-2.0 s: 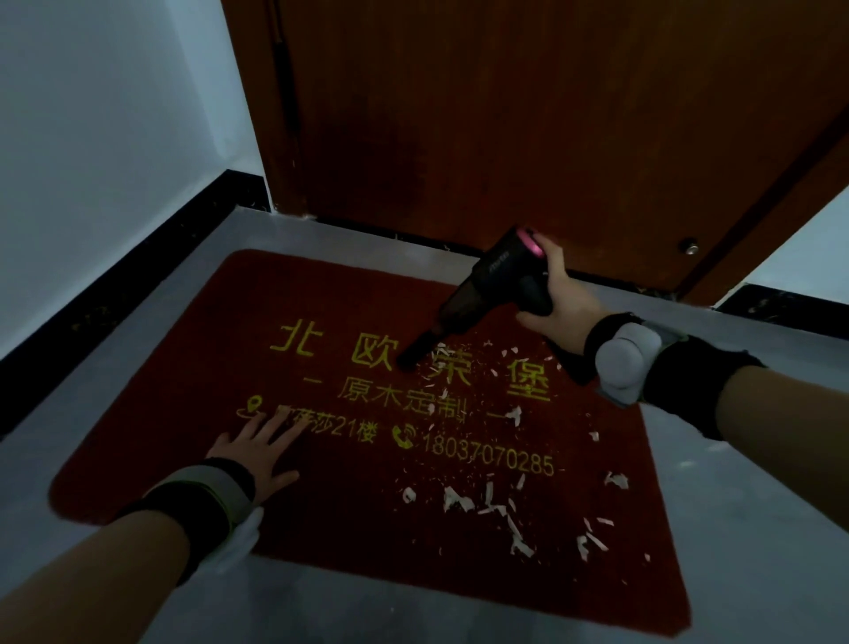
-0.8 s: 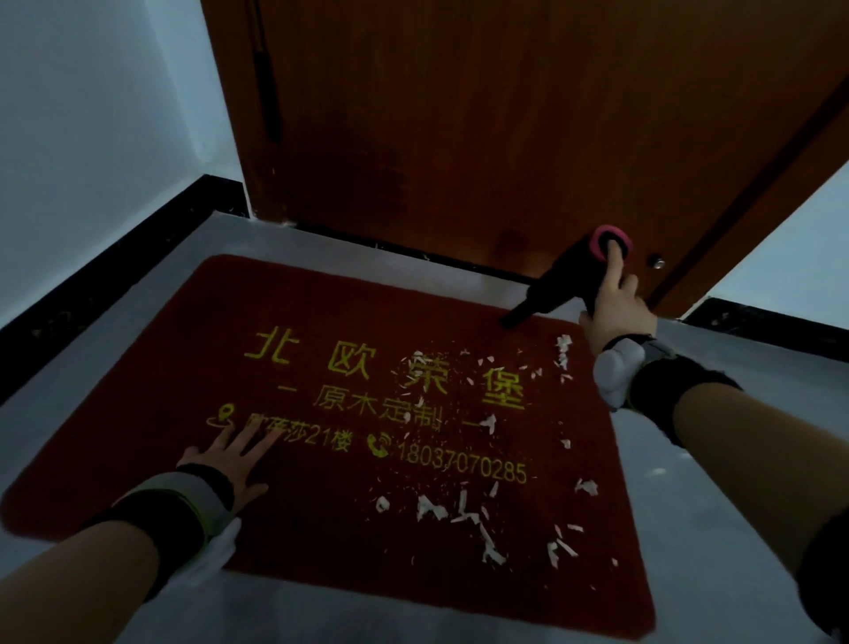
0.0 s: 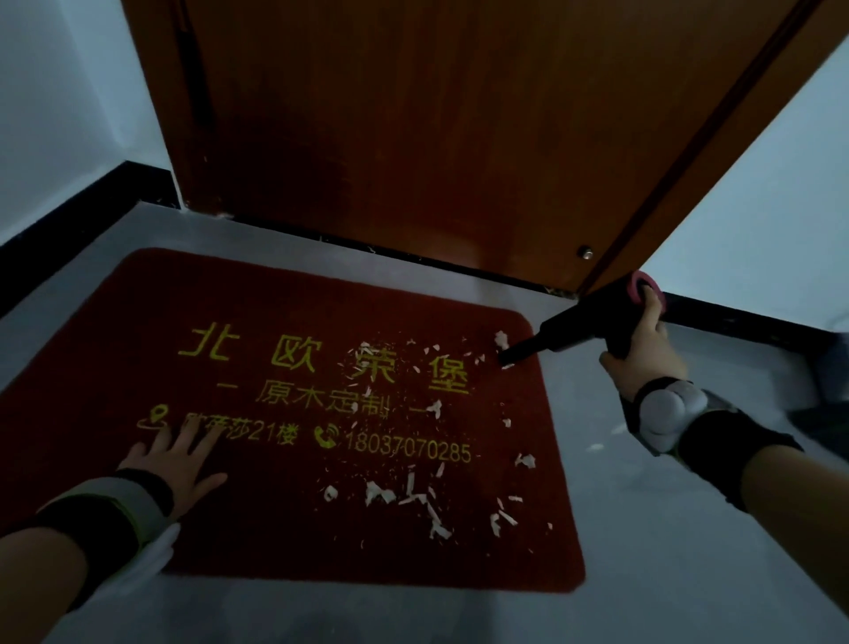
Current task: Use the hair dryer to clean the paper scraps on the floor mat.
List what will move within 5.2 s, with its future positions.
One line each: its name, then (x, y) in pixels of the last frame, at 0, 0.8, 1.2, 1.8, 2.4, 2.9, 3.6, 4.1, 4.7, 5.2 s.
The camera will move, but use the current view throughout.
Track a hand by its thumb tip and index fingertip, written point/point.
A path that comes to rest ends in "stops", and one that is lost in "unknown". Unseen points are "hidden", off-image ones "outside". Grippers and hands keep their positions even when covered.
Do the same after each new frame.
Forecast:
black and pink handheld dryer: (596, 316) (610, 320) (633, 341) (611, 330) (599, 326) (553, 318) (597, 327) (578, 318) (616, 335) (582, 317)
left hand: (229, 468)/(217, 417) (242, 467)/(237, 411) (243, 468)/(236, 408) (232, 469)/(228, 409) (238, 482)/(237, 419) (250, 472)/(243, 415) (254, 465)/(244, 411) (252, 469)/(244, 415) (249, 472)/(241, 418) (246, 474)/(243, 418)
right hand: (610, 354)/(649, 287) (618, 360)/(657, 296) (651, 377)/(699, 313) (638, 368)/(657, 294) (611, 364)/(650, 298) (560, 348)/(606, 296) (593, 359)/(657, 321) (573, 349)/(633, 309) (622, 370)/(684, 329) (581, 347)/(643, 309)

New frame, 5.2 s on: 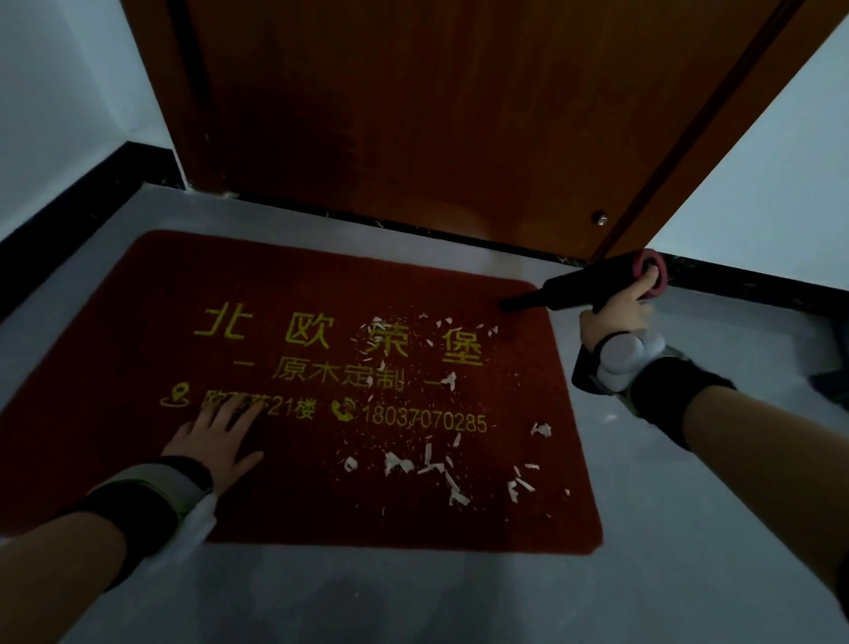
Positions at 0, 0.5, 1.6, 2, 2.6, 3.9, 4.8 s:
black and pink handheld dryer: (597, 283) (541, 280) (444, 311) (434, 272) (443, 252) (485, 260) (461, 282)
left hand: (266, 448)/(260, 395) (267, 450)/(262, 395) (258, 455)/(256, 403) (259, 456)/(257, 404) (252, 465)/(257, 411) (241, 475)/(253, 419) (235, 482)/(250, 426)
right hand: (597, 313)/(661, 272) (547, 296)/(597, 258) (474, 347)/(479, 270) (469, 303)/(475, 225) (467, 284)/(482, 210) (501, 295)/(532, 229) (490, 312)/(506, 236)

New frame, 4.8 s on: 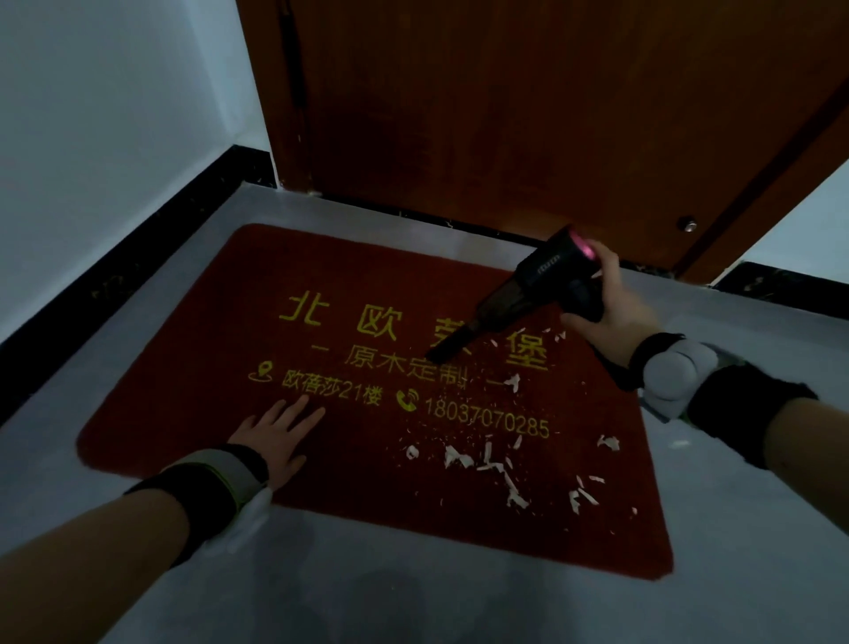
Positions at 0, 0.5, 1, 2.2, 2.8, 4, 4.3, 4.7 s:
black and pink handheld dryer: (535, 283) (515, 281) (500, 299) (504, 266) (484, 323) (543, 299) (537, 313) (514, 345)
left hand: (307, 455)/(323, 406) (306, 456)/(323, 407) (306, 454)/(322, 405) (308, 446)/(322, 403) (318, 458)/(329, 423) (309, 475)/(322, 429) (314, 484)/(321, 431) (312, 488)/(320, 432)
right hand: (563, 315)/(587, 238) (544, 322)/(566, 243) (539, 332)/(549, 251) (531, 300)/(552, 223) (528, 360)/(515, 276) (571, 341)/(586, 259) (568, 352)/(581, 272) (553, 381)/(547, 307)

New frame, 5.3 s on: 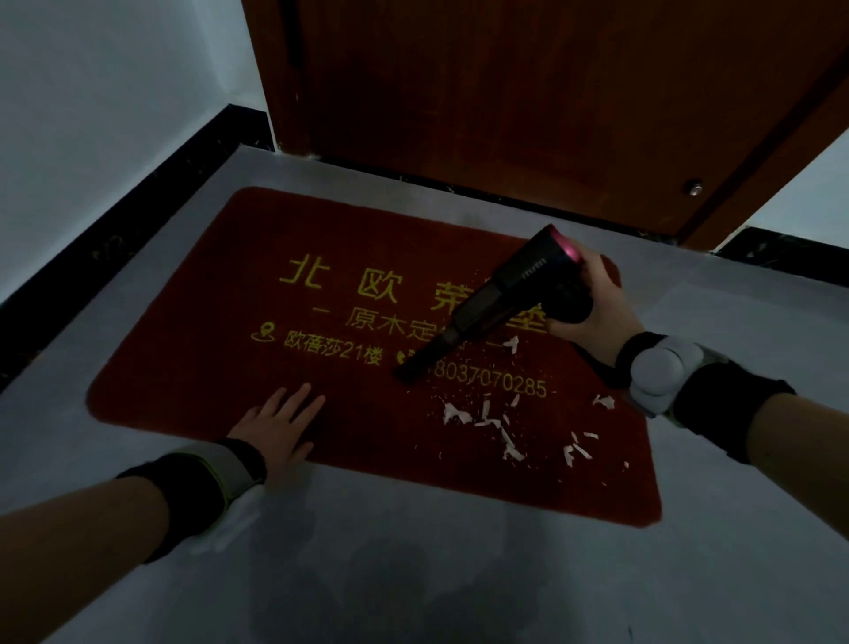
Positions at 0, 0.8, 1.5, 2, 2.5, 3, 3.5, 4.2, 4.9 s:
black and pink handheld dryer: (513, 285) (503, 323) (552, 279) (523, 321) (520, 278) (545, 281) (548, 284) (556, 276) (579, 249)
right hand: (546, 323)/(559, 245) (545, 348)/(531, 276) (581, 312)/(600, 243) (564, 345)/(548, 274) (548, 304)/(564, 234) (581, 314)/(583, 239) (581, 316)/(581, 248) (585, 306)/(596, 238) (600, 281)/(637, 208)

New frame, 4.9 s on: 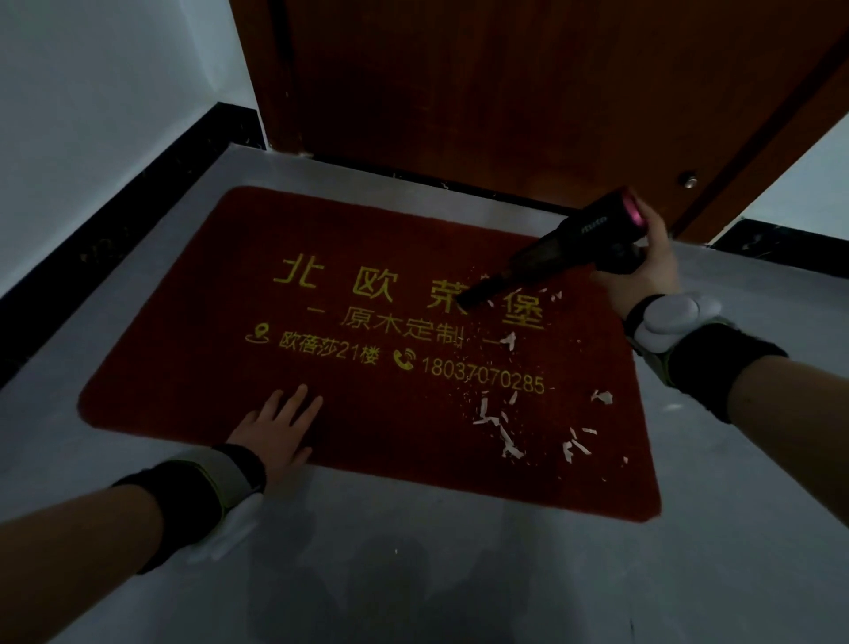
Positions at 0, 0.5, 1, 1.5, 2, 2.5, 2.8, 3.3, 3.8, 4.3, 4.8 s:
black and pink handheld dryer: (574, 243) (546, 250) (518, 289) (558, 243) (491, 276) (528, 233) (521, 236) (512, 285) (527, 226) (490, 172) (491, 185)
left hand: (314, 445)/(320, 393) (314, 447)/(318, 393) (316, 446)/(320, 393) (316, 445)/(320, 393) (314, 445)/(319, 393) (314, 445)/(319, 393) (315, 445)/(318, 393) (315, 440)/(322, 391) (309, 376)/(321, 337) (333, 356)/(333, 318) (335, 354)/(330, 321)
right hand: (596, 275)/(632, 201) (563, 286)/(591, 213) (555, 318)/(547, 254) (570, 268)/(612, 212) (521, 307)/(518, 244) (556, 263)/(572, 189) (549, 263)/(570, 191) (542, 316)/(540, 251) (549, 256)/(568, 194) (498, 198)/(540, 142) (504, 213)/(537, 162)

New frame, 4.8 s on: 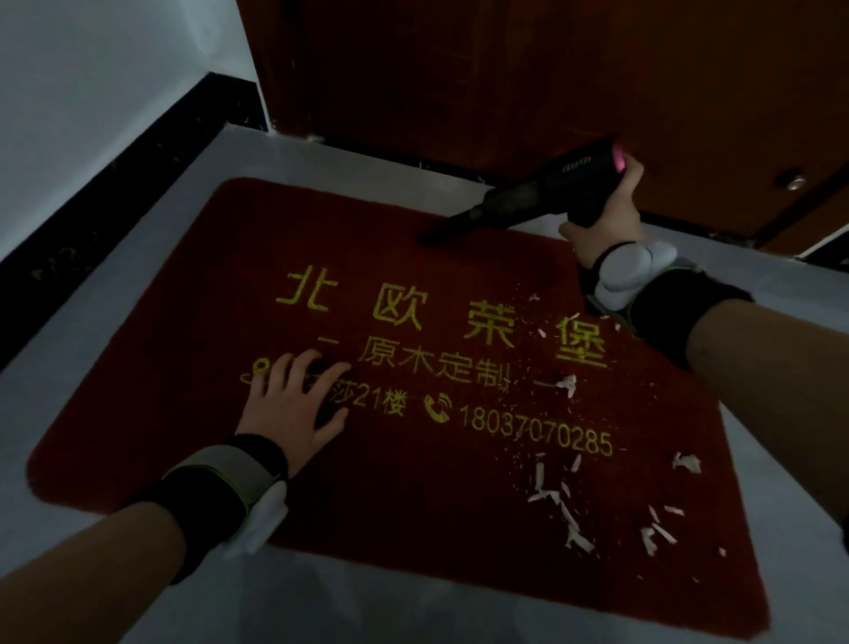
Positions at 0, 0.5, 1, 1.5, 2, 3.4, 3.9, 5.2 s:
black and pink handheld dryer: (556, 186) (581, 237) (629, 248) (667, 221) (642, 235) (650, 254) (663, 259) (708, 268)
left hand: (353, 405)/(346, 355) (346, 418)/(342, 363) (348, 478)/(348, 421) (348, 482)/(348, 422) (337, 483)/(344, 421) (339, 493)/(346, 429) stops
right hand: (571, 224)/(621, 157) (614, 276)/(641, 182) (671, 285)/(712, 183) (700, 263)/(769, 154) (674, 274)/(733, 177) (671, 304)/(749, 160) (679, 314)/(755, 172) (718, 310)/(800, 200)

